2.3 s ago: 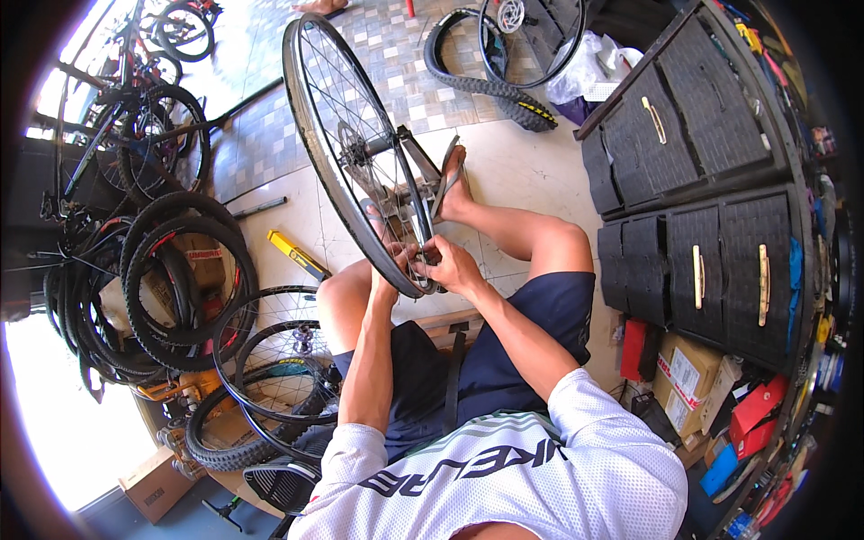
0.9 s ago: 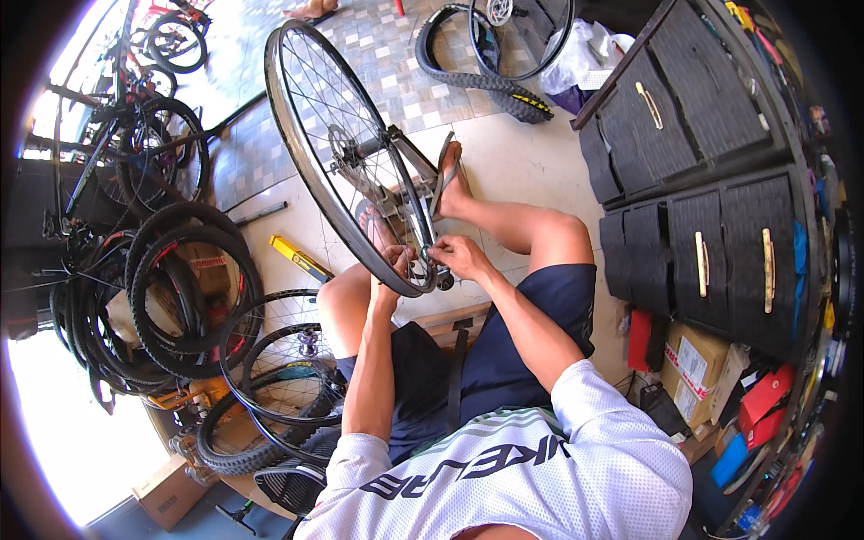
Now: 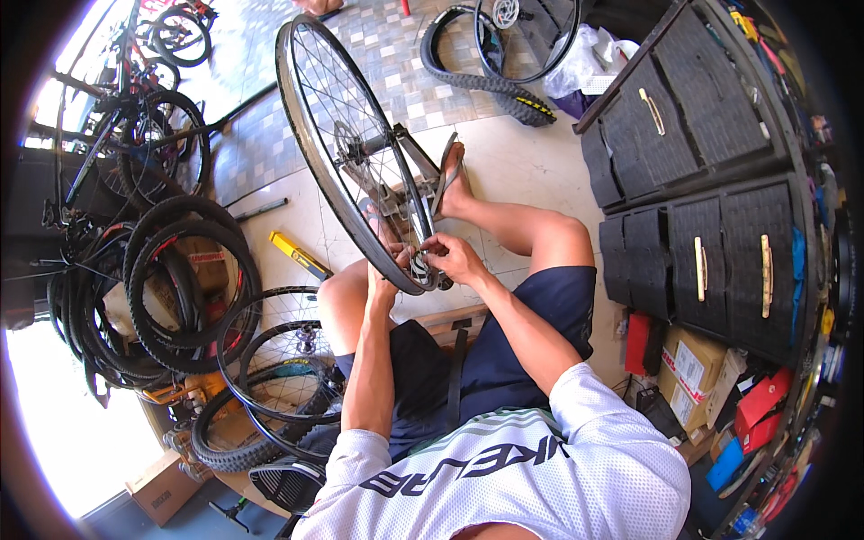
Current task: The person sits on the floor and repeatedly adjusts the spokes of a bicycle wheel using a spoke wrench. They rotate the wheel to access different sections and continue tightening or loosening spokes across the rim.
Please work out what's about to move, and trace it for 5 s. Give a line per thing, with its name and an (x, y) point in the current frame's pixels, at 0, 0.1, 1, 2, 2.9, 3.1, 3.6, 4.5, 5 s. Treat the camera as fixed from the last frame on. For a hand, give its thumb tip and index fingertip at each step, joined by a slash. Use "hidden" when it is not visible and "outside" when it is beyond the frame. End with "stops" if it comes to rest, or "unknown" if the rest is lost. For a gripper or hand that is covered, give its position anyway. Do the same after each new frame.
small spoke wrench: (420, 251) (424, 246) (425, 252) (427, 252) (440, 230) (441, 243) (430, 246) (426, 249) (423, 251)
left hand: (410, 248)/(409, 249) (414, 246)/(414, 247) (414, 246)/(412, 249) (420, 247)/(415, 257) (417, 233)/(422, 237) (419, 237)/(421, 241) (414, 236)/(414, 239) stops
right hand: (425, 256)/(425, 249) (426, 251)/(426, 244) (426, 261)/(428, 245) (422, 267)/(422, 229) (439, 233)/(439, 234) (438, 244)/(441, 245) (427, 251)/(429, 247) (425, 258)/(428, 245) (423, 257)/(427, 246)

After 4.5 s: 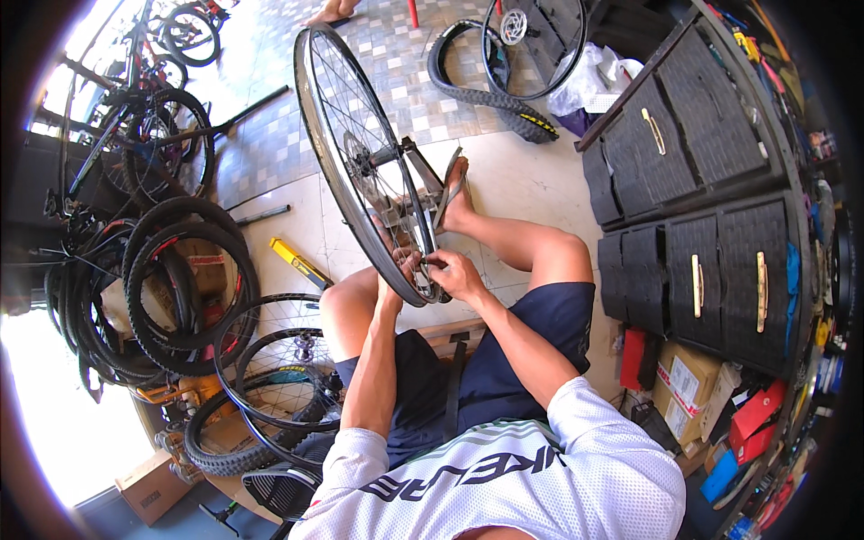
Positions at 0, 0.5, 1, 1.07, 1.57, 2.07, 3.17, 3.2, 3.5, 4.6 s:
left hand: (415, 252)/(414, 253) (414, 252)/(413, 253) (415, 250)/(414, 253) (414, 251)/(414, 254) (436, 250)/(429, 258) (417, 251)/(423, 250) (412, 260)/(412, 263) (412, 261)/(412, 264) (414, 257)/(414, 264) (427, 260)/(410, 268)

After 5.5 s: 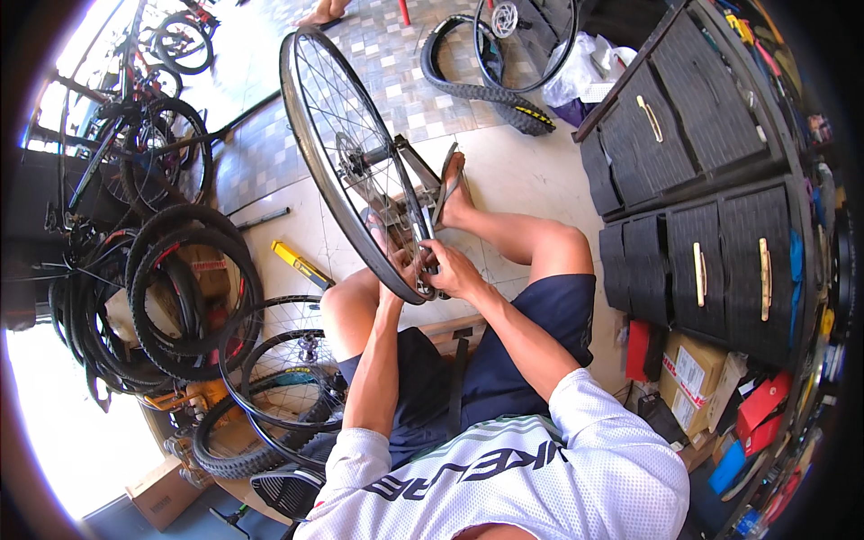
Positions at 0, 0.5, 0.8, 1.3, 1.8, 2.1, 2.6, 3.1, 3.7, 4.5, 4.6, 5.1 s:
small spoke wrench: (424, 258) (422, 262) (416, 263) (435, 253) (424, 259) (424, 258) (425, 261) (422, 258) (429, 258) (428, 260) (421, 259) (438, 240)
left hand: (425, 254)/(414, 261) (410, 246)/(411, 261) (393, 241)/(401, 244) (415, 250)/(412, 248) (413, 251)/(412, 255) (413, 249)/(412, 255) (413, 252)/(409, 250) (420, 258)/(407, 255) (431, 271)/(422, 258) (420, 260)/(412, 247) (403, 249)/(400, 244) (413, 250)/(415, 250)
right hand: (425, 274)/(423, 243) (423, 273)/(421, 250) (418, 270)/(413, 264) (434, 257)/(439, 257) (419, 271)/(429, 260) (423, 267)/(426, 252) (419, 272)/(426, 249) (419, 275)/(421, 243) (423, 270)/(425, 239) (420, 272)/(422, 247) (417, 273)/(419, 251) (434, 248)/(438, 249)

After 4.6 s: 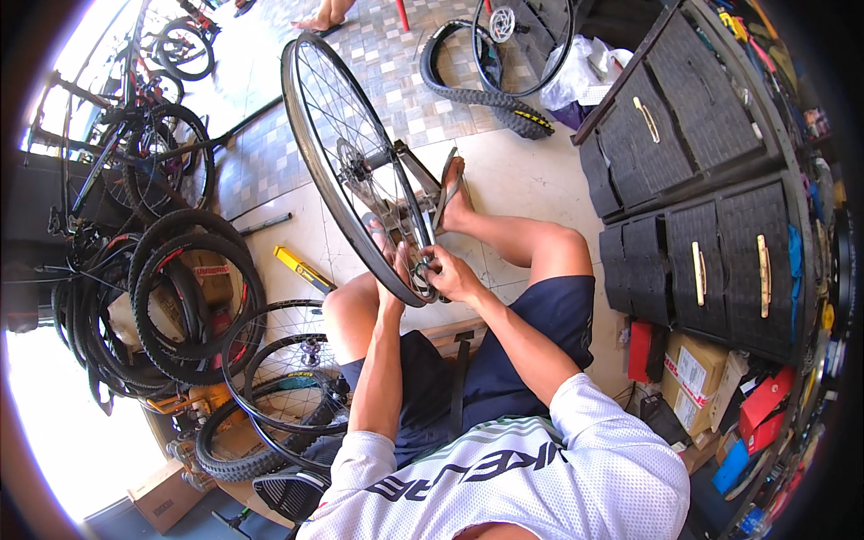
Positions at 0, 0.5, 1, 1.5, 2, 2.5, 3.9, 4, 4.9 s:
black spoked bicycle wheel without tire: (359, 165) (365, 162) (361, 163) (363, 164) (361, 164) (365, 162) (365, 162) (366, 162) (393, 162)
small spoke wrench: (427, 261) (443, 242) (426, 265) (428, 262) (425, 265) (428, 258) (429, 262) (429, 261) (453, 230)
left hand: (409, 251)/(406, 246) (419, 252)/(420, 252) (413, 255)/(415, 257) (417, 257)/(414, 263) (413, 257)/(413, 261) (417, 256)/(417, 261) (423, 260)/(416, 270) (423, 261)/(415, 270) (398, 238)/(412, 236)
right hand: (423, 274)/(424, 253) (439, 250)/(444, 251) (425, 272)/(433, 268) (430, 270)/(432, 257) (426, 274)/(429, 259) (427, 268)/(429, 254) (428, 275)/(422, 247) (427, 275)/(423, 246) (450, 230)/(451, 229)

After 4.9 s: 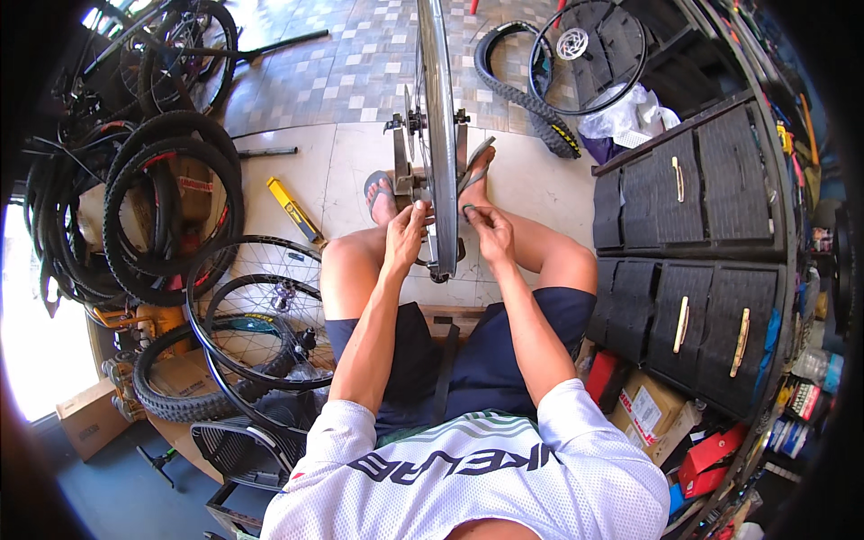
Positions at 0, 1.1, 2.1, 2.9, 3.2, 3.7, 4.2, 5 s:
black spoked bicycle wheel without tire: (437, 128) (397, 120) (391, 119) (405, 120) stops
small spoke wrench: (471, 213) (473, 226) (438, 238) (444, 239) (438, 238) (443, 240) (437, 241) (435, 238)
left hand: (419, 204)/(430, 207) (429, 223)/(429, 221) (428, 246)/(421, 233) (432, 248)/(425, 226) (437, 237)/(431, 222) (440, 230)/(430, 236) (426, 225)/(426, 219) (423, 229)/(418, 229)
right hand: (469, 212)/(468, 211) (472, 227)/(473, 230) (430, 251)/(441, 224) (435, 248)/(443, 219) (435, 248)/(442, 219) (437, 250)/(446, 218) (438, 243)/(435, 241) (429, 247)/(438, 245)

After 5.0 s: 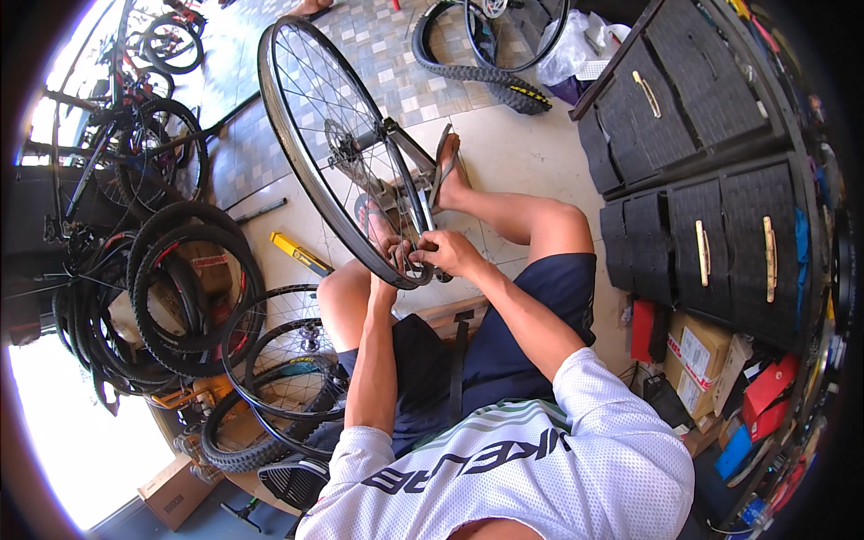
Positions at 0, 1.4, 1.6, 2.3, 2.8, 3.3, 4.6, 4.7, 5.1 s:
small spoke wrench: (417, 246) (419, 244) (421, 239) (421, 243) (424, 245) (434, 234) (419, 249) stops
left hand: (405, 240)/(404, 240) (409, 240)/(404, 242) (407, 239)/(406, 242) (413, 252)/(404, 243) (394, 229)/(400, 235) (412, 234)/(410, 232) (410, 239)/(411, 246) (412, 239)/(411, 246) (421, 252)/(409, 238)
right hand: (413, 257)/(424, 250) (419, 252)/(422, 241) (420, 247)/(423, 237) (420, 258)/(419, 233) (420, 253)/(419, 244) (430, 236)/(440, 236) (417, 261)/(422, 241) stops

